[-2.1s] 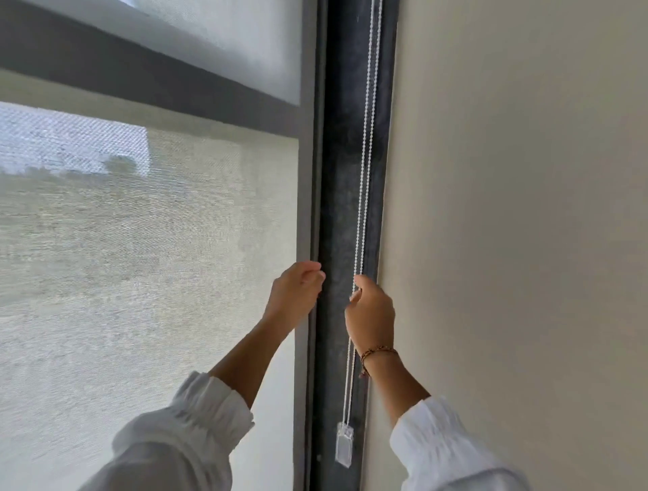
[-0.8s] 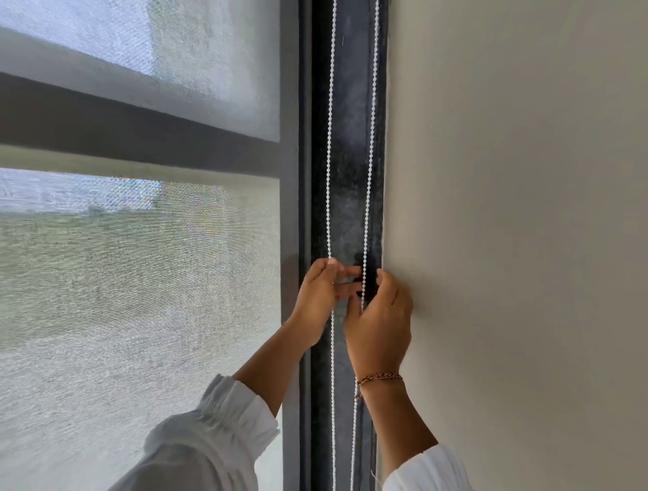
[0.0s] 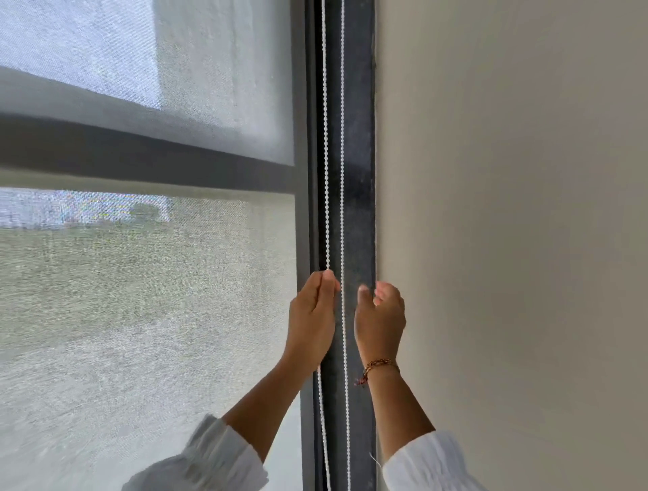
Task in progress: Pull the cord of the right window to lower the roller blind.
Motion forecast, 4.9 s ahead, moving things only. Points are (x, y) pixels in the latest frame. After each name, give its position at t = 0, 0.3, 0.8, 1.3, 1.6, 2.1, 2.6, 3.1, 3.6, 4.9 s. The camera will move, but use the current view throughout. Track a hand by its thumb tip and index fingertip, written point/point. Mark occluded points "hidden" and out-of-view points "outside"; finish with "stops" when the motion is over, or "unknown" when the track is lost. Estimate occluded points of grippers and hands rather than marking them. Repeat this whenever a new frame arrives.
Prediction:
white beaded blind cord: (328, 248) (323, 238) (331, 243) (402, 256) (438, 307) (449, 276) (455, 347) (506, 331) outside (630, 297)
gray fabric roller blind: (150, 243) (150, 243) (140, 259) (250, 282) (319, 324) (350, 390) outside hidden hidden hidden
left hand: (331, 270)/(342, 295) (329, 287)/(340, 311) (296, 260)/(296, 250) (401, 144)/(423, 156) (444, 171)/(456, 213) (449, 285)/(475, 328) (453, 370)/(455, 425) (510, 93)/(529, 123) (625, 70)/outside outside
right hand: (366, 283)/(378, 278) (317, 244)/(312, 249) (331, 265)/(316, 271) (416, 295)/(381, 310) (434, 361)/(411, 381) (464, 249)/(435, 247) (483, 119)/(438, 140) (529, 374)/(456, 367) (524, 413)/(466, 445) outside/(572, 358)

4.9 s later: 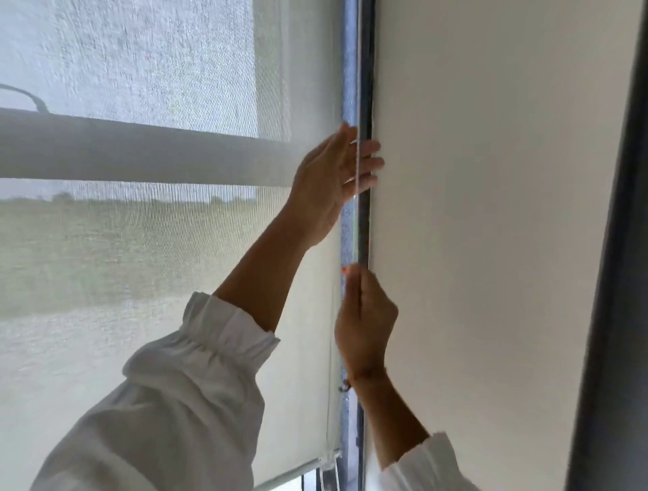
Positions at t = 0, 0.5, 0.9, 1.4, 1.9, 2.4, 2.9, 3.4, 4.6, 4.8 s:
white beaded blind cord: (357, 243) (346, 245) (359, 269) (362, 231) (348, 268) (352, 244) (354, 199) (358, 223) (361, 237) (357, 235)
gray fabric roller blind: (167, 233) (177, 233) (169, 237) (175, 234) (161, 224) (139, 198) (137, 174) (143, 152) (149, 98) (153, 99)
left hand: (345, 128)/(368, 139) (340, 188)/(355, 222) (361, 295)/(367, 330) (334, 137)/(364, 144) (338, 147)/(362, 174) (348, 263)/(365, 293) (313, 72)/(343, 73) (340, 123)/(359, 150) (351, 128)/(381, 138) (347, 133)/(370, 151)
right hand: (356, 266)/(337, 272) (381, 206)/(373, 199) (362, 137)/(346, 139) (360, 242)/(345, 243) (393, 219)/(378, 215) (360, 122)/(343, 120) (354, 217)/(346, 199) (389, 210)/(360, 210) (364, 258)/(344, 266) (406, 217)/(377, 220)

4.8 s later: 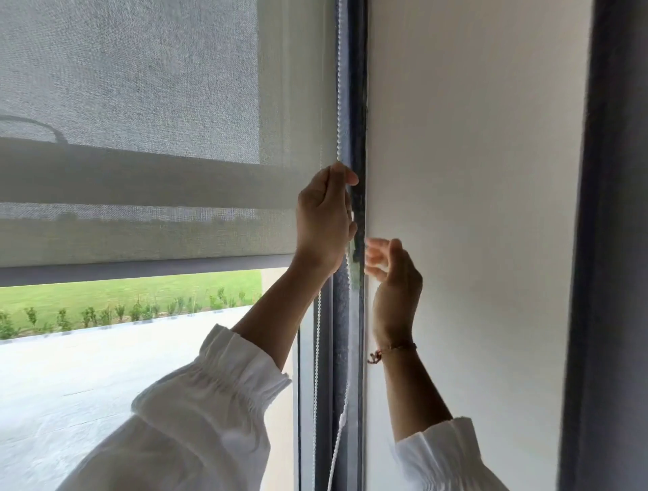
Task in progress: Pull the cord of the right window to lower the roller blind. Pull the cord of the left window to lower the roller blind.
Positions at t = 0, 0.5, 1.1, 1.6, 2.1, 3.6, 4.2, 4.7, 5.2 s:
white beaded blind cord: (347, 258) (354, 245) (357, 224) (372, 224) (360, 225) hidden hidden hidden hidden
gray fabric roller blind: (167, 140) (156, 113) (151, 101) (153, 97) (158, 93) hidden hidden hidden hidden
left hand: (337, 168)/(357, 184) (352, 275)/(370, 297) (334, 167)/(350, 158) (370, 166)/(392, 160) (362, 168)/(378, 167) unknown
right hand: (392, 241)/(366, 244) (351, 147)/(339, 152) (357, 237)/(340, 241) (372, 237)/(356, 252) (364, 237)/(349, 236) unknown

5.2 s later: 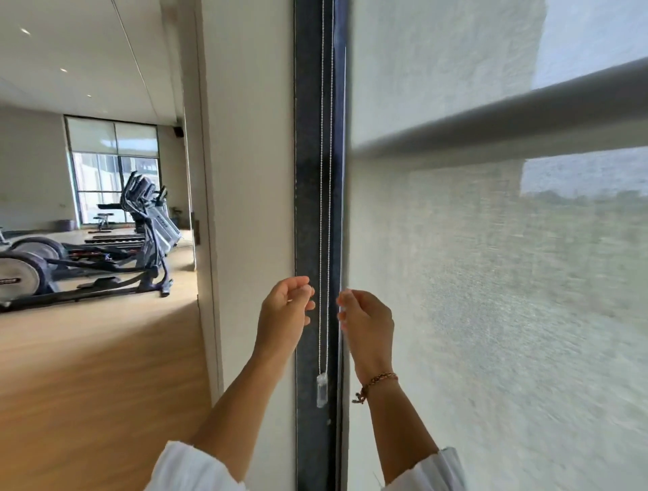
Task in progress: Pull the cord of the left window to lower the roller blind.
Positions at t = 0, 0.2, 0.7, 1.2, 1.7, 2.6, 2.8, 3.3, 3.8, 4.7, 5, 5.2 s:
white beaded blind cord: (325, 208) (325, 208) (325, 208) (303, 210) (307, 201) (215, 226) (211, 233) (194, 220) (198, 218) (215, 247) (219, 231) (219, 225)
gray fabric roller blind: (496, 243) (496, 243) (496, 243) (507, 220) (548, 213) (527, 241) (527, 237) (532, 231) (512, 245) (504, 264) (492, 263) (504, 251)
left hand: (305, 284)/(310, 277) (302, 249)/(305, 243) (311, 212)/(320, 207) (319, 176)/(331, 178) (312, 177)/(320, 188) (228, 278)/(238, 302) (245, 254)/(253, 280) (215, 141)/(231, 160) (229, 234)/(218, 258) (207, 174)/(200, 197) (208, 191)/(198, 212) (221, 231)/(205, 251)
right hand: (346, 295)/(335, 310) (332, 255)/(323, 263) (328, 223)/(336, 220) (314, 225)/(312, 239) (323, 223)/(317, 230) (241, 140)/(229, 149) (232, 145)/(229, 147) (217, 261)/(230, 271) (241, 180)/(248, 192) (222, 260)/(220, 264) (247, 200)/(253, 196) (221, 162)/(221, 164)

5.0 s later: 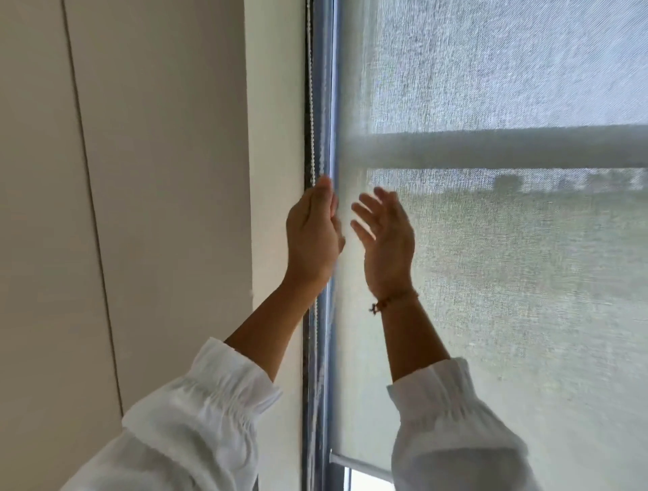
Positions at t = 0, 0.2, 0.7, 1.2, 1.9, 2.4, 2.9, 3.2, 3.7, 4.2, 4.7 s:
white beaded blind cord: (320, 248) (324, 238) (354, 241) (339, 249) (368, 233) (353, 242) (350, 222) (356, 242) (361, 223) (345, 221) (360, 217)
gray fabric roller blind: (494, 241) (490, 230) (498, 230) (528, 214) (538, 185) (550, 164) (530, 151) (522, 143) (518, 128) (533, 96) (533, 66)
left hand: (325, 181)/(333, 218) (324, 246)/(326, 284) (290, 232)/(327, 244) (339, 104)/(354, 148) (344, 275)/(354, 305) (353, 129)/(380, 142) (350, 216)/(364, 243) (358, 286)/(362, 316) (314, 167)/(339, 170) (337, 128)/(352, 156) (361, 262)/(367, 290)
right hand: (390, 197)/(368, 190) (350, 134)/(335, 137) (368, 141)/(349, 137) (338, 271)/(319, 275) (377, 144)/(359, 141) (353, 276)/(339, 283) (409, 150)/(385, 146) (356, 132)/(339, 128) (363, 189)/(352, 180) (358, 235)/(335, 245) (365, 130)/(358, 120)

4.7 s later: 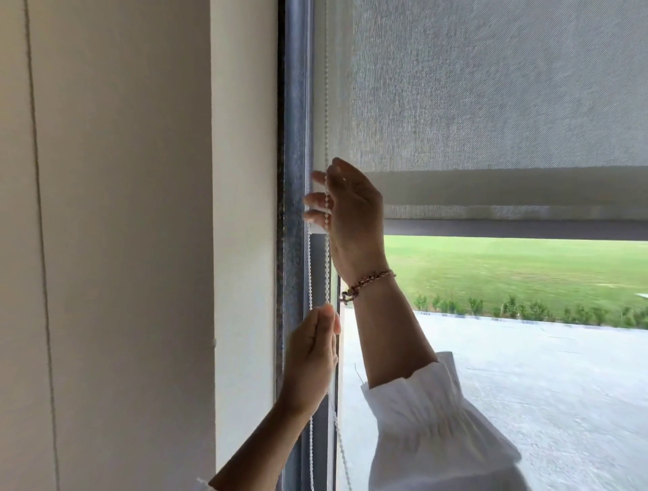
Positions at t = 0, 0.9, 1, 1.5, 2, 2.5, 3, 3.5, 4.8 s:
white beaded blind cord: (327, 258) (345, 207) (343, 206) (332, 204) (320, 215) (313, 221) (309, 234) (307, 234) (322, 232)
gray fabric roller blind: (481, 118) (508, 98) (512, 96) (513, 95) (506, 90) (503, 88) (506, 83) (501, 83) (561, 47)
left hand: (329, 305)/(336, 336) (327, 137)/(345, 128) (334, 121)/(352, 120) (332, 112)/(351, 112) (321, 126)/(340, 127) (310, 133)/(327, 135) (309, 150)/(324, 153) (305, 155)/(321, 156) (320, 159)/(336, 154)
right hand: (329, 173)/(323, 163) (342, 226)/(324, 220) (342, 224)/(322, 219) (337, 227)/(318, 223) (323, 238)/(304, 236) (317, 244)/(299, 239) (312, 257)/(296, 253) (308, 256)/(292, 251) (323, 249)/(309, 256)

